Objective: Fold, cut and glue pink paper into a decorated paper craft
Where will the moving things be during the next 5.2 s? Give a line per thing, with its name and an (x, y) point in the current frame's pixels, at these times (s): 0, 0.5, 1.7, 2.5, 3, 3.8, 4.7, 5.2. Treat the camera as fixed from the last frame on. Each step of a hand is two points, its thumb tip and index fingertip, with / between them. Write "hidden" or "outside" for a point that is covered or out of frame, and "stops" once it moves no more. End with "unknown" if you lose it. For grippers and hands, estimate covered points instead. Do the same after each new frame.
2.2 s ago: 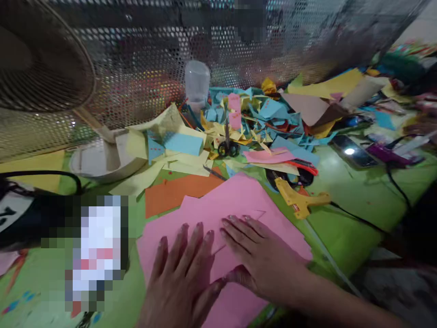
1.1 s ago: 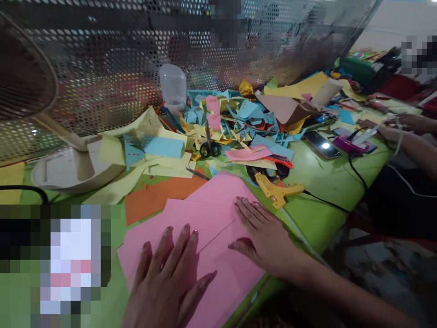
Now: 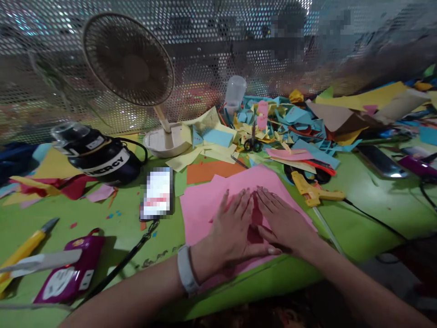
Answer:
folded pink paper sheet: (237, 194) (235, 196) (243, 185) (238, 204) (241, 204) (243, 192) (242, 197) (242, 192)
left hand: (273, 256)/(255, 199) (230, 273)/(226, 216) (219, 195)/(217, 203) (217, 232)/(229, 212) (235, 209)/(240, 188) (246, 194)/(255, 183) (244, 193)/(252, 183) (229, 180)/(239, 170)
right hand: (253, 225)/(253, 194) (252, 210)/(252, 192) (266, 197)/(267, 203) (268, 208)/(253, 203) (270, 213)/(256, 210) (260, 204)/(262, 209) (260, 202)/(276, 213) (258, 198)/(268, 202)

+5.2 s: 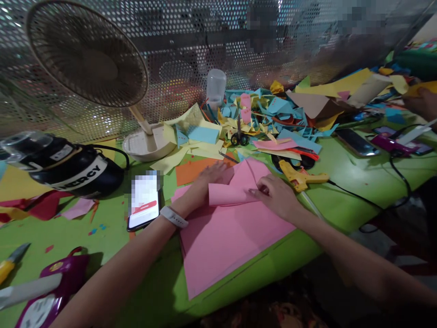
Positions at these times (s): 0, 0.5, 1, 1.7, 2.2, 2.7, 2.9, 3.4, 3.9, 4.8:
left hand: (220, 176)/(228, 165) (252, 247)/(245, 199) (250, 242)/(243, 195) (255, 251)/(246, 200) (255, 250)/(248, 202) (256, 251)/(251, 203) (255, 249)/(250, 203) (254, 244)/(247, 199) (251, 241)/(244, 199) (250, 240)/(243, 198)
right hand: (250, 190)/(260, 193) (252, 190)/(259, 191) (253, 188)/(261, 193) (254, 189)/(261, 192) (255, 188)/(262, 192) (255, 188)/(262, 193) (255, 187)/(261, 192) (255, 187)/(261, 192) (254, 186)/(261, 193) (236, 219)/(235, 192)

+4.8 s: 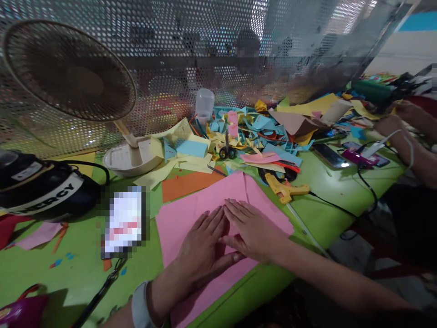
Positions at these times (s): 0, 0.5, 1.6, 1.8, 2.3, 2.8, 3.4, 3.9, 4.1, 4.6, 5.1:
folded pink paper sheet: (222, 195) (222, 199) (222, 197) (224, 198) (227, 196) (227, 195) (223, 196) (228, 196) (229, 196) (219, 206) (211, 207)
red and black utility knife: (287, 165) (287, 165) (287, 165) (287, 165) (287, 165) (287, 165) (287, 165) (287, 165) (287, 165) (286, 161) (305, 150)
left hand: (239, 257)/(232, 213) (225, 258)/(214, 212) (217, 258)/(210, 213) (218, 257)/(209, 215) (236, 207)/(218, 229) (236, 212)/(215, 224) (204, 212)/(181, 227) (225, 208)/(223, 191) (224, 206)/(220, 196) (209, 214)/(205, 215) (202, 215)/(199, 217)
right hand: (225, 235)/(224, 207) (235, 245)/(233, 208) (233, 216)/(247, 224) (244, 215)/(258, 225) (242, 215)/(259, 224) (243, 215)/(260, 224) (244, 215)/(260, 224) (244, 217)/(260, 224) (269, 177)/(275, 184) (284, 167)/(280, 159) (309, 154)/(305, 149)

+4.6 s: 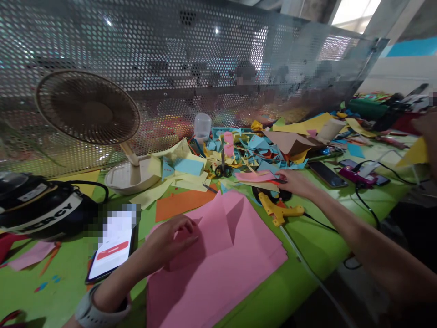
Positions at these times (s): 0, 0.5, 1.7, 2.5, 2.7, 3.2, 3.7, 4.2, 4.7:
folded pink paper sheet: (208, 228) (201, 228) (196, 232) (199, 228) stops
red and black utility knife: (280, 179) (297, 170) (244, 230) (244, 242) (244, 244) (243, 246) (237, 249) (233, 250) (231, 251)
left hand: (197, 236)/(194, 237) (190, 237)/(188, 239) (199, 285)/(200, 239) (203, 279)/(200, 234) stops
right hand: (279, 186)/(274, 177) (300, 174)/(296, 168) (257, 233)/(251, 222) (253, 243)/(241, 234) (257, 247)/(244, 238) (253, 250)/(242, 239) (252, 252)/(240, 241) (247, 255)/(234, 242) (244, 256)/(231, 243)

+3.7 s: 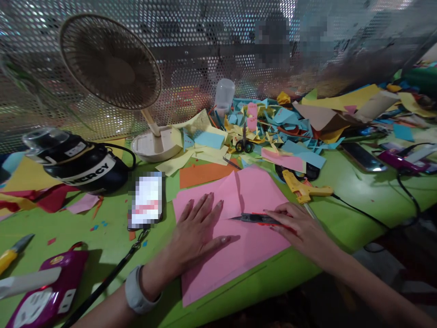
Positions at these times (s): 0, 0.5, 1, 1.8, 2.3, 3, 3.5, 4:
red and black utility knife: (261, 220) (256, 220) (255, 221) (261, 216) (255, 217) (245, 221) (239, 225) (223, 234)
left hand: (229, 242)/(224, 203) (229, 241)/(223, 203) (229, 242)/(224, 202) (212, 210)/(223, 197) stops
right hand: (274, 224)/(262, 213) (268, 226)/(256, 214) (265, 227)/(253, 214) (275, 220)/(263, 211) (265, 221)/(253, 212) (257, 225)/(247, 216) (251, 226)/(241, 218) (242, 237)/(230, 228)

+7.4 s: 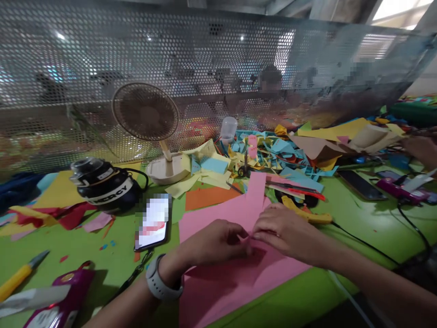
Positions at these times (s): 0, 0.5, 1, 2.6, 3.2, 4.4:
folded pink paper sheet: (240, 223) (258, 210) (235, 221) (236, 216) stops
left hand: (255, 250)/(246, 256) (190, 212)/(194, 215) (215, 249)/(223, 246) unknown
right hand: (250, 236)/(253, 242) (282, 204)/(281, 208) (256, 242)/(244, 237) (240, 235)/(241, 238) (240, 231)/(241, 235) (259, 233)/(262, 238)

